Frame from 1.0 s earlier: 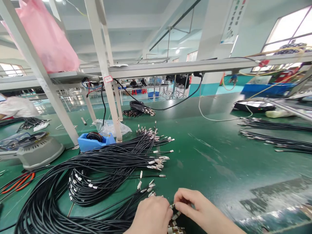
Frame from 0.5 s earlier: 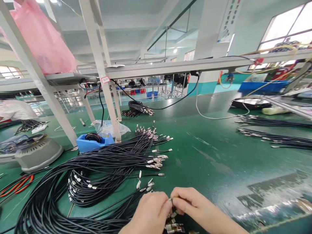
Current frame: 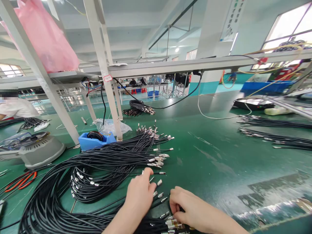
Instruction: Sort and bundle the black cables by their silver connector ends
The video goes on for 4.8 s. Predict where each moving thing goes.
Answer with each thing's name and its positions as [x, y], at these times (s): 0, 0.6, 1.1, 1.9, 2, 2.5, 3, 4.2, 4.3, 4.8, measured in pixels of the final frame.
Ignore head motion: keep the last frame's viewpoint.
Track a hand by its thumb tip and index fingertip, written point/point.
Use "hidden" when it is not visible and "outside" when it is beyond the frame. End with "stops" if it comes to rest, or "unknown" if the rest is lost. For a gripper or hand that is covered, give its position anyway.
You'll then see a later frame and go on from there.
left hand: [150, 182]/[153, 178] [158, 208]/[161, 213] [156, 208]/[157, 218] [154, 192]/[152, 204] [150, 187]/[149, 197] [160, 215]/[163, 218] [158, 210]/[161, 216] [153, 203]/[160, 193] [155, 211]/[164, 204] [161, 206]/[165, 216]
right hand: [183, 214]/[177, 218] [177, 205]/[176, 209] [165, 197]/[170, 210] [169, 197]/[170, 209] [174, 206]/[172, 212] [172, 201]/[174, 210] [167, 197]/[169, 210] [181, 212]/[173, 213] [180, 212]/[173, 216] [171, 197]/[174, 209]

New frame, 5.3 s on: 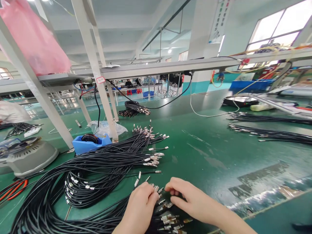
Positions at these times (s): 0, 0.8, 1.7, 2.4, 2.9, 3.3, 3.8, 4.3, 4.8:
left hand: [155, 193]/[153, 204] [167, 201]/[166, 209] [153, 207]/[156, 212] [158, 200]/[163, 209] [158, 191]/[160, 203] [155, 202]/[156, 194] [160, 208]/[162, 219] [159, 209]/[159, 207] [168, 205]/[166, 214]
right hand: [174, 197]/[169, 200] [174, 195]/[180, 208] [165, 193]/[166, 198] [164, 194]/[171, 207] [164, 193]/[171, 205] [176, 212]/[178, 219] [168, 202]/[176, 214] [182, 214]/[176, 218] [177, 202]/[184, 212]

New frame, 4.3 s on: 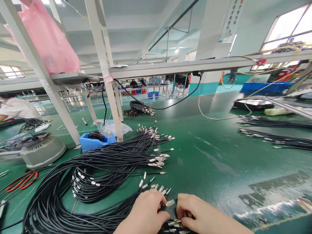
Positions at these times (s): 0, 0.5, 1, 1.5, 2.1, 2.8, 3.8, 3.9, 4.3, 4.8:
left hand: [164, 211]/[164, 209] [174, 208]/[171, 217] [176, 203]/[170, 211] [168, 209]/[165, 208] [166, 206]/[165, 217] [166, 196]/[165, 206] [167, 191]/[168, 199] [163, 185]/[163, 191] [167, 209]/[167, 207] [167, 213]/[170, 213]
right hand: [188, 217]/[182, 222] [183, 205]/[191, 216] [181, 203]/[189, 217] [178, 209]/[181, 220] [176, 204]/[179, 210] [176, 201]/[181, 214] [198, 221]/[189, 220] [198, 220]/[191, 221] [201, 227]/outside [183, 214]/[189, 226]

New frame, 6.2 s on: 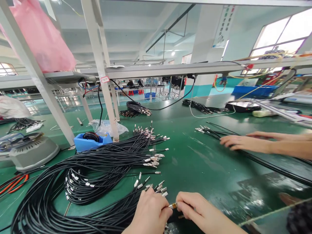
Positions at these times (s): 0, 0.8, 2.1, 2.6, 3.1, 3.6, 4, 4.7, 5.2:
bunch of black cables with silver connectors: [117, 212] [118, 212] [108, 216] [106, 219] [112, 214] stops
left hand: [166, 206]/[167, 217] [170, 199]/[168, 211] [149, 205]/[149, 217] [139, 186]/[142, 194] [154, 211]/[153, 217] [153, 202]/[153, 214] [153, 223]/[153, 223] [150, 198]/[150, 209] [156, 205]/[160, 192]
right hand: [177, 199]/[186, 215] [176, 197]/[185, 214] [154, 205]/[161, 217] [171, 222]/[163, 226] [165, 205]/[168, 218] [166, 207]/[171, 223] [165, 208]/[166, 220] [163, 203]/[165, 215] [181, 209]/[184, 218]

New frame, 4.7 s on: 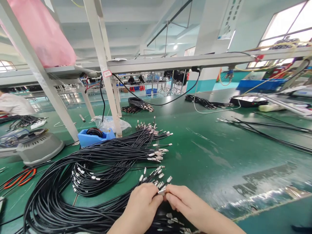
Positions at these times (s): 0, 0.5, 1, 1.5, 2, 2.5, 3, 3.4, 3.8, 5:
bunch of black cables with silver connectors: [117, 206] [119, 205] [122, 203] stops
black cable with silver connector: hidden hidden [183, 206] [190, 210] [191, 208] [195, 211] [178, 182] hidden hidden hidden
left hand: [156, 190]/[156, 201] [162, 197]/[166, 185] [169, 206]/[171, 212] [184, 210]/[187, 225] [187, 207]/[188, 223] [190, 210]/[193, 226] [174, 180]/[174, 187] [171, 209]/[170, 216] [175, 203]/[175, 216] [183, 202]/[184, 194]
right hand: [169, 195]/[171, 207] [187, 201]/[190, 210] [198, 202]/[207, 215] [202, 207]/[210, 220] [197, 203]/[206, 217] [197, 205]/[204, 224] [187, 223]/[185, 229] [179, 201]/[185, 215] [182, 201]/[192, 217] [194, 202]/[205, 219]

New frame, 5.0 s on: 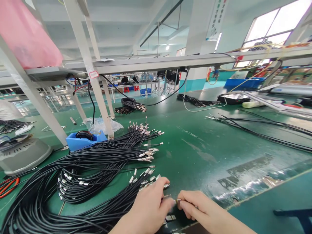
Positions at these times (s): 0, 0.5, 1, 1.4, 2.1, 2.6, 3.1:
black cable with silver connector: [175, 201] [176, 203] [164, 177] hidden hidden hidden hidden
left hand: [169, 199]/[171, 191] [174, 206]/[173, 224] [162, 177]/[164, 186] [160, 202]/[161, 204] [169, 201]/[168, 211] [153, 198]/[158, 198] [154, 210]/[156, 217]
right hand: [179, 199]/[189, 214] [179, 201]/[189, 217] [178, 214]/[172, 216] [180, 216]/[174, 219] [174, 198]/[183, 215] [166, 209]/[165, 221] [164, 204]/[170, 221]

